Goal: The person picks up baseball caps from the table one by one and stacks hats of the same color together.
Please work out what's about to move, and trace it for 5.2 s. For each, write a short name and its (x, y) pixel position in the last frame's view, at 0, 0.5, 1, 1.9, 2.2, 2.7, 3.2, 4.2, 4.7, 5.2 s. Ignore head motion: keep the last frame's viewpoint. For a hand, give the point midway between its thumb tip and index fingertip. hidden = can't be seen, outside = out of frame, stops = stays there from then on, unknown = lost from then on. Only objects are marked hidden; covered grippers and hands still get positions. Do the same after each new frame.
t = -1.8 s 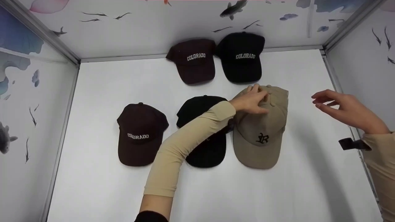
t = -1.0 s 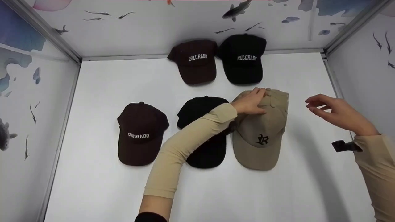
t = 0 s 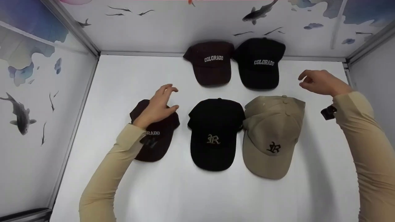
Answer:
black COLORADO baseball cap: (259, 63) (259, 63) (259, 62) (254, 72) (253, 75) (254, 73) (255, 71) (245, 71) (231, 102) (217, 151)
left hand: (181, 100) (144, 133) (149, 145) (151, 139) stops
right hand: (301, 84) (294, 67) (280, 58) (261, 63) (260, 62) (263, 58) (262, 56) (260, 58) (250, 83) (227, 132)

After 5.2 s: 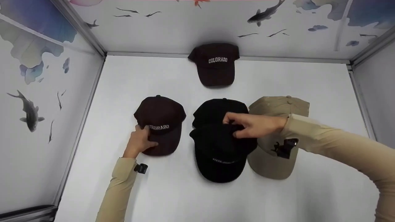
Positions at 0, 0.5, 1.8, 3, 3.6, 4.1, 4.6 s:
black COLORADO baseball cap: (222, 150) (218, 146) (217, 155) (218, 134) stops
left hand: (157, 139) (158, 139) (157, 140) (158, 138) (178, 91) (211, 83) (214, 85)
right hand: (232, 131) (223, 129) (232, 134) (232, 105) (262, 103) (282, 102) (293, 104)

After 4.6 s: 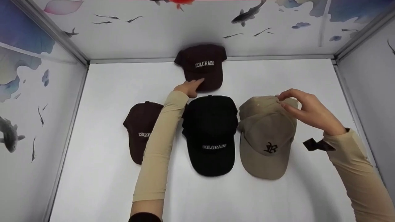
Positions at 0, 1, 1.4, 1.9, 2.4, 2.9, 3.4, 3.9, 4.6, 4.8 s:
maroon COLORADO baseball cap: (202, 67) (194, 73) (189, 81) (190, 84) (189, 85) (188, 84) (190, 83) (181, 80) (163, 84) (156, 99)
left hand: (203, 88) (194, 93) (188, 75) (193, 72) (193, 73) (190, 65) (192, 64) (191, 65) (160, 68) (153, 85)
right hand: (282, 104) (289, 107) (288, 106) (290, 109) (290, 109) (292, 109) (292, 111) (290, 112) (292, 115) (294, 116)

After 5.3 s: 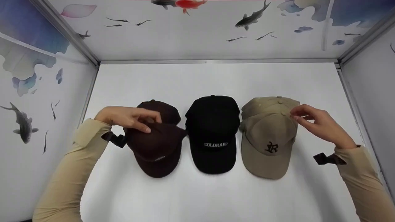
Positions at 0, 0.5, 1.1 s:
left hand: (158, 130) (161, 118) (162, 112)

